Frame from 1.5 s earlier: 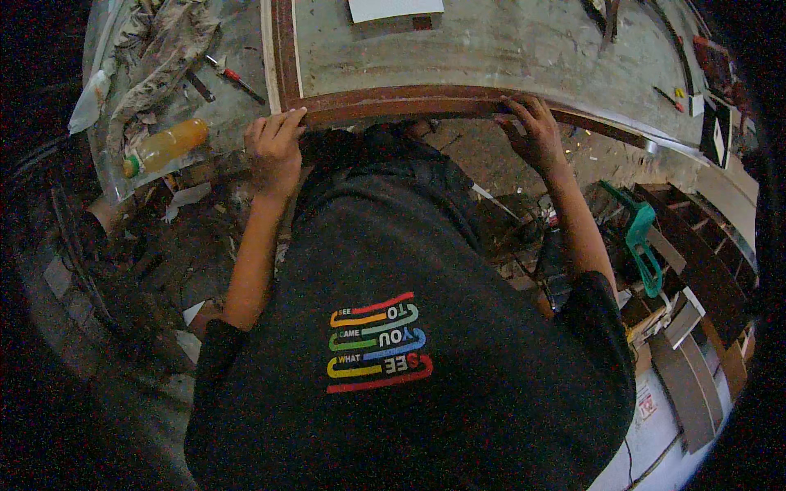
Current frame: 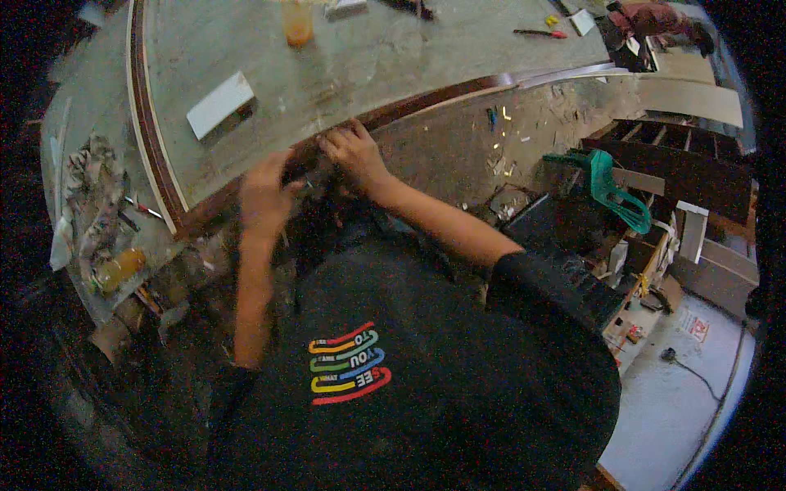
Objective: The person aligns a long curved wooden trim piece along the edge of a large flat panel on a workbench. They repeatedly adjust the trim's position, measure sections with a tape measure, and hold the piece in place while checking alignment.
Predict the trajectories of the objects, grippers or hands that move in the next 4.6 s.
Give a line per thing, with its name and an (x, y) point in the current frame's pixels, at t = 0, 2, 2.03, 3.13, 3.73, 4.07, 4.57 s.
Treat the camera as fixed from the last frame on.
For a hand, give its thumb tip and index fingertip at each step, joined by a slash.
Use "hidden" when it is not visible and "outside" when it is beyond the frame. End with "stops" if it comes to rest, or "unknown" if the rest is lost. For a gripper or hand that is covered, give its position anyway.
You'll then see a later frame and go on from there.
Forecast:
long brown wood-grain edge trim strip: (393, 113) (549, 77) (547, 78) (566, 76) (566, 82) (531, 89) (476, 96)
left hand: (289, 186)/(283, 156) (310, 168)/(306, 148) (307, 169)/(304, 150) (288, 172)/(276, 165) (313, 171)/(310, 148) (310, 162)/(300, 151) (271, 161)/(260, 141)
right hand: (333, 163)/(320, 136) (636, 61)/(638, 67) (632, 60)/(634, 66) (638, 60)/(636, 60) (644, 73)/(641, 73) (631, 81)/(627, 80) (632, 89)/(628, 91)

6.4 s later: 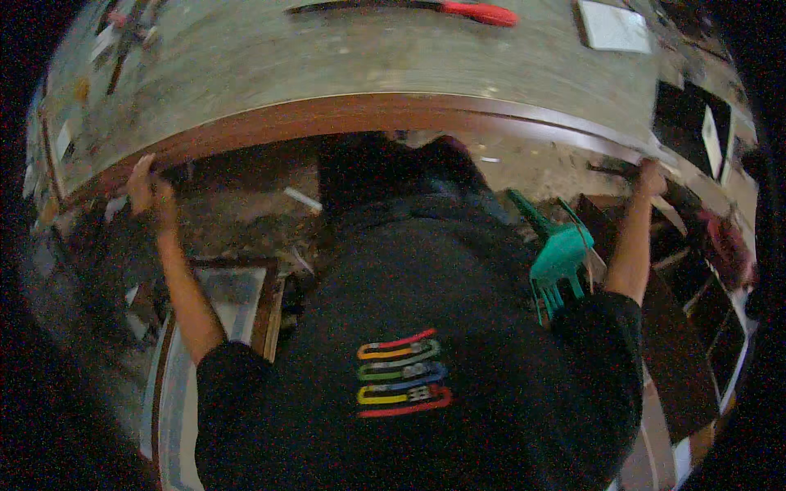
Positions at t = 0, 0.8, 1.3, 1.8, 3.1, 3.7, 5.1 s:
long brown wood-grain edge trim strip: (362, 120) (307, 121) (312, 119) (355, 115) (446, 112) (478, 117) (611, 147)
left hand: (153, 172)/(151, 154) (145, 169)/(138, 154) (154, 163)/(145, 148) (268, 132)/(263, 117) (240, 138)/(237, 125) (262, 143)/(262, 115) (625, 156)/(637, 146)
right hand: (649, 152)/(655, 175) (661, 155)/(646, 153) (624, 147)/(633, 146) (617, 137)/(637, 131) (601, 136)/(610, 133) (599, 138)/(610, 133) (681, 167)/(679, 166)

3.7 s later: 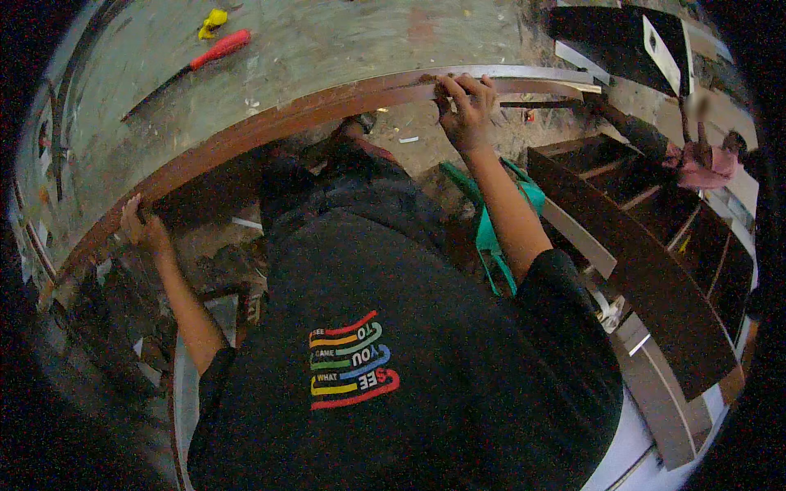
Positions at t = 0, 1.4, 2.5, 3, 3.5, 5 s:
long brown wood-grain edge trim strip: (264, 134) (410, 98) (435, 100) (436, 105) (436, 102) (375, 109)
left hand: (145, 209)/(136, 192) (473, 97)/(483, 79) (499, 94)/(511, 76) (513, 96)/(512, 81) (515, 93)/(510, 79) (415, 105)/(429, 85)
right hand: (436, 90)/(439, 79) (601, 88)/(601, 89) (566, 97)/(570, 84) (582, 95)/(586, 84) (587, 95)/(589, 84) (567, 99)/(568, 82)

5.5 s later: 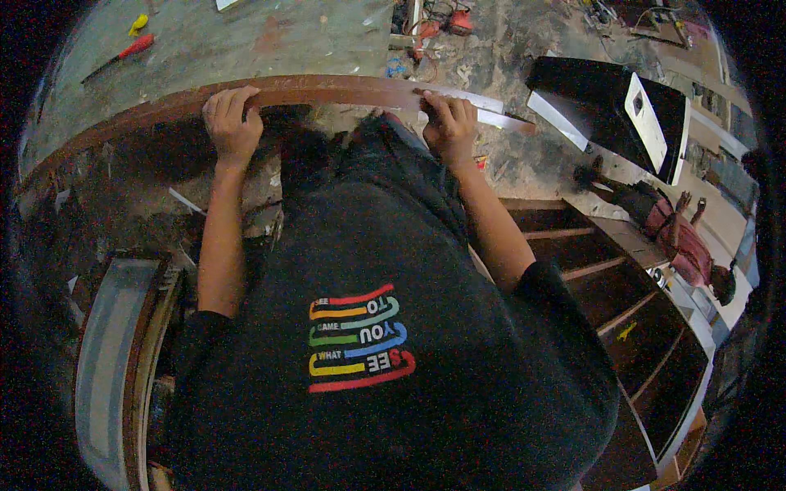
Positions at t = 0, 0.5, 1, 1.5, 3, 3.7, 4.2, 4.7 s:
long brown wood-grain edge trim strip: (227, 102) (220, 109) (219, 115) (221, 112) (141, 125) (202, 111) (170, 113) (158, 108)
left hand: (248, 105)/(253, 88) (231, 109)/(226, 92) (216, 112)/(216, 95) (221, 117)/(219, 103) (157, 120)/(147, 105) (141, 136)/(139, 122) (148, 131)/(133, 118) (148, 106)/(136, 107)
right hand: (429, 106)/(426, 91) (497, 130)/(501, 111) (492, 123)/(492, 109) (401, 110)/(406, 98) (227, 104)/(240, 90) (440, 98)/(476, 80) (487, 89)/(495, 66) (243, 87)/(253, 76)

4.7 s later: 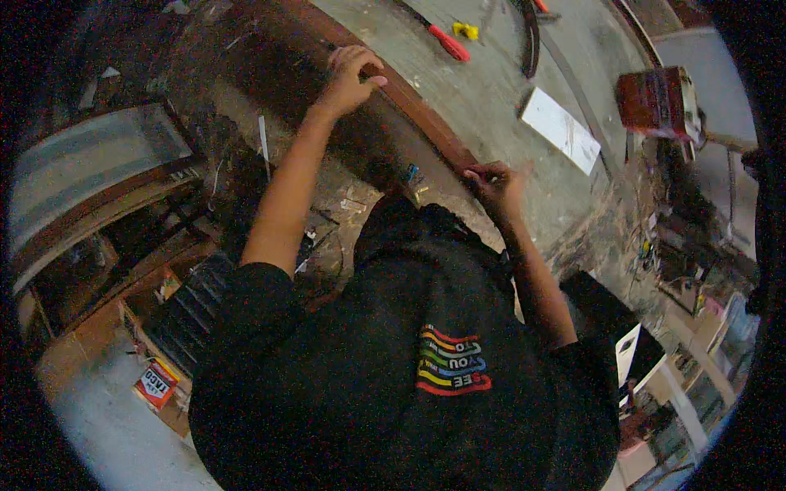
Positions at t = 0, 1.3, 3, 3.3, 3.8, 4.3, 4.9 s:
long brown wood-grain edge trim strip: (393, 95) (330, 34) (299, 22) (303, 22) (297, 16) (296, 12) (285, 5)
left hand: (385, 78)/(377, 64) (302, 15)/(300, 22) (264, 7)/outside (266, 7)/outside (272, 4)/outside (258, 12)/(256, 0) outside
right hand: (466, 174)/(475, 172) (355, 56)/(369, 56) (320, 52)/(327, 34) (345, 60)/(345, 37) (334, 49)/(342, 26) (295, 18)/(308, 14) outside/(288, 1)

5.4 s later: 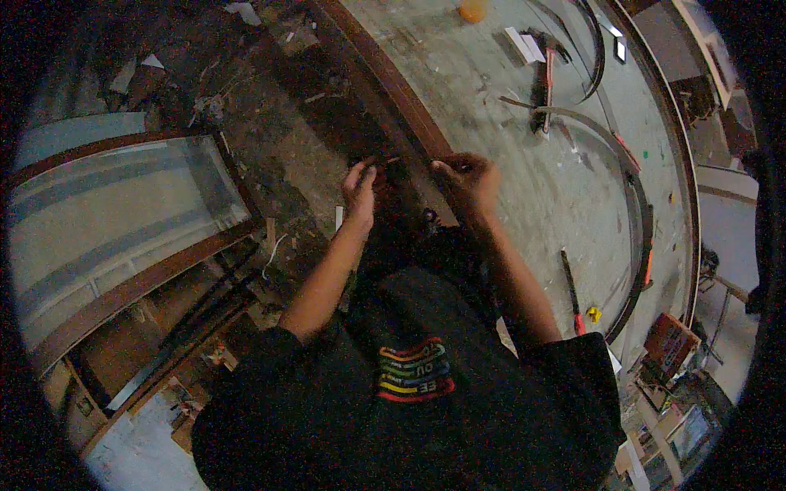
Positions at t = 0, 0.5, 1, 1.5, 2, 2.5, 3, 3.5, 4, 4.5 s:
long brown wood-grain edge trim strip: (454, 196) (459, 196) (456, 187) (451, 181) (448, 172) (445, 161) (429, 139) (410, 98) (394, 52) (368, 30)
left hand: (373, 167)/(371, 160) (357, 180)/(357, 175) (366, 184)/(365, 180) (371, 178)/(371, 171) (363, 181)/(365, 175) (349, 179)/(354, 177) (339, 168)/(344, 169) (286, 107)/(289, 107) (249, 137)/(253, 136) (245, 44)/(250, 42)
right hand: (437, 165)/(445, 163) (421, 134)/(431, 131) (407, 112)/(420, 107) (398, 96)/(411, 91) (387, 82)/(401, 77) (383, 67)/(398, 66) (362, 48)/(377, 50) (360, 31)/(374, 35) outside outside

